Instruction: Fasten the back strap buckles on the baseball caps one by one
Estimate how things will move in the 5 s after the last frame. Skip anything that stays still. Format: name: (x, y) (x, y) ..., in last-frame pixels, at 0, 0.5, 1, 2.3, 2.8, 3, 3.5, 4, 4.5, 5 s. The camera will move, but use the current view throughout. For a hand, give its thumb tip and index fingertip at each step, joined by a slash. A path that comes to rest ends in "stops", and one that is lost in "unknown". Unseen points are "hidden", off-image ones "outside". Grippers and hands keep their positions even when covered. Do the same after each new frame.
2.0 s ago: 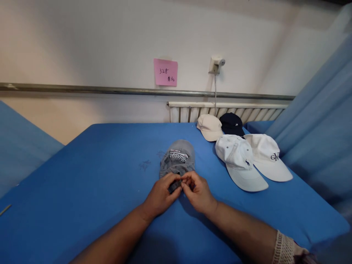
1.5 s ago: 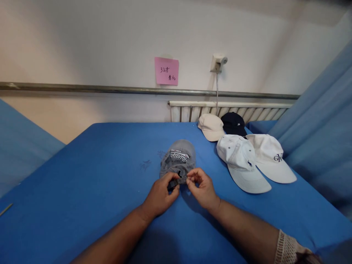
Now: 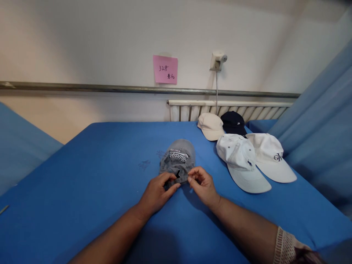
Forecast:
left hand: (179, 185)/(177, 182) (176, 181)/(177, 175) (179, 183)/(180, 178) (176, 182)/(175, 186) (176, 183)/(173, 182) (176, 181)/(173, 179) (176, 182)/(174, 179) (177, 180)/(175, 181) (178, 182)/(174, 188) (178, 185)/(173, 189)
right hand: (188, 178)/(189, 176) (188, 177)/(187, 175) (182, 184)/(178, 178) (183, 186)/(179, 181) (184, 187)/(181, 182) (182, 186)/(180, 182) (182, 186)/(182, 183) (183, 184)/(179, 182) (183, 183)/(179, 181) (183, 186)/(177, 184)

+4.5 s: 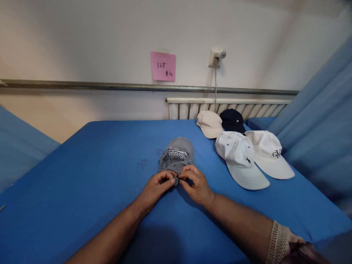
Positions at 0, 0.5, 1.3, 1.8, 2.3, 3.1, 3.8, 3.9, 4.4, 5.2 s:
left hand: (176, 180)/(173, 186) (176, 182)/(171, 187) (177, 183)/(172, 188) (175, 187)/(171, 188) (175, 186)/(169, 188) (175, 182)/(172, 185) (177, 186)/(173, 189) (176, 181)/(174, 187) stops
right hand: (182, 181)/(178, 179) (181, 184)/(176, 182) (181, 185)/(175, 183) (181, 187)/(174, 184) (179, 190)/(172, 184) (178, 188)/(175, 181) (178, 189)/(173, 183) (178, 187)/(175, 181) (177, 188)/(174, 182) (179, 183)/(178, 176)

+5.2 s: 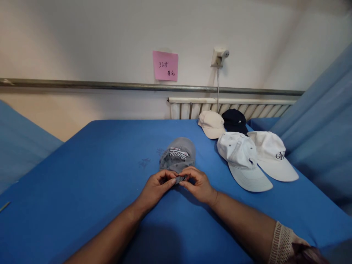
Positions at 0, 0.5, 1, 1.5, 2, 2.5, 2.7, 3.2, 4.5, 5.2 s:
left hand: (177, 181)/(175, 180) (176, 178)/(177, 175) (177, 181)/(177, 176) (175, 181)/(175, 175) (177, 183)/(177, 177) (178, 185)/(181, 180) (178, 184)/(179, 183) (179, 190)/(182, 181) (177, 186)/(180, 180) (178, 187)/(179, 181)
right hand: (180, 183)/(180, 177) (180, 184)/(179, 177) (181, 184)/(179, 178) (183, 184)/(181, 180) (181, 182)/(181, 182) (182, 180)/(183, 182) stops

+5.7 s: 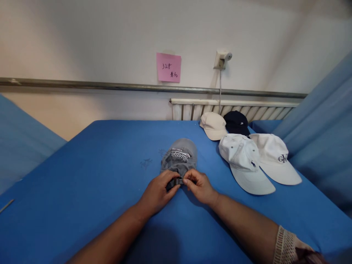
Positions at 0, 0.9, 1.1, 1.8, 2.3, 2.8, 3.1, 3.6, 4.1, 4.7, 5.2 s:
gray baseball cap: (179, 161) (180, 161) (180, 161) (179, 162) (179, 163) (179, 164) (180, 166) (180, 167) (180, 167) (186, 167) (188, 167)
left hand: (178, 186)/(181, 178) (179, 186)/(181, 178) (180, 187)/(182, 179) (179, 190)/(183, 182) (178, 196)/(184, 182) (178, 196)/(182, 187) (175, 190)/(177, 188) (165, 179)/(164, 181) (169, 202)/(168, 206) unknown
right hand: (184, 181)/(185, 182) (185, 179)/(185, 181) (185, 178)/(185, 179) (187, 178)/(187, 180) (184, 183)/(185, 188) (186, 180)/(190, 186) (188, 183)/(192, 187) (191, 184)/(194, 187) (192, 183)/(190, 184) (179, 213)/(181, 212) (184, 209)/(186, 210)

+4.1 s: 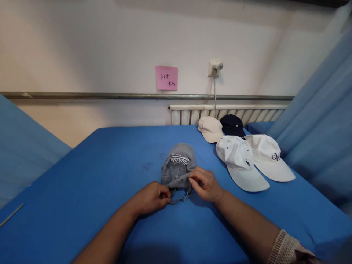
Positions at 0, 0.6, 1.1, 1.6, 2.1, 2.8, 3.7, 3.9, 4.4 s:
gray baseball cap: (179, 168) (184, 167) (186, 167) (182, 180) (180, 181) (183, 190) (188, 195) (187, 192) (187, 190)
right hand: (191, 182)/(188, 183) (179, 210)/(181, 210) (183, 204)/(185, 207) (191, 178)/(188, 172) (190, 178)/(188, 179) (188, 177)/(186, 167) (186, 170)/(184, 166) (187, 172)/(190, 171) (187, 171)/(189, 169)

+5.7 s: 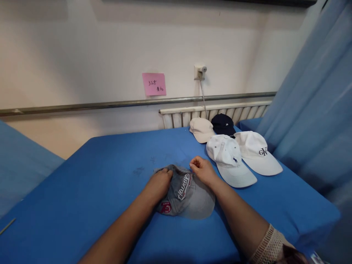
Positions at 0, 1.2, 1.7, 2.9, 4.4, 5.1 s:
gray baseball cap: (184, 192) (180, 195) (174, 200) (177, 195) (182, 194) (180, 192)
left hand: (170, 178)/(173, 181) (166, 167)/(168, 165) (163, 166)/(167, 163) (166, 167)/(168, 165) (168, 181)/(170, 181) (166, 178)/(167, 172)
right hand: (191, 165)/(190, 166) (189, 175)/(193, 177) (184, 185)/(187, 182) (193, 160)/(193, 163) (185, 164)/(185, 168) (187, 164)/(187, 167)

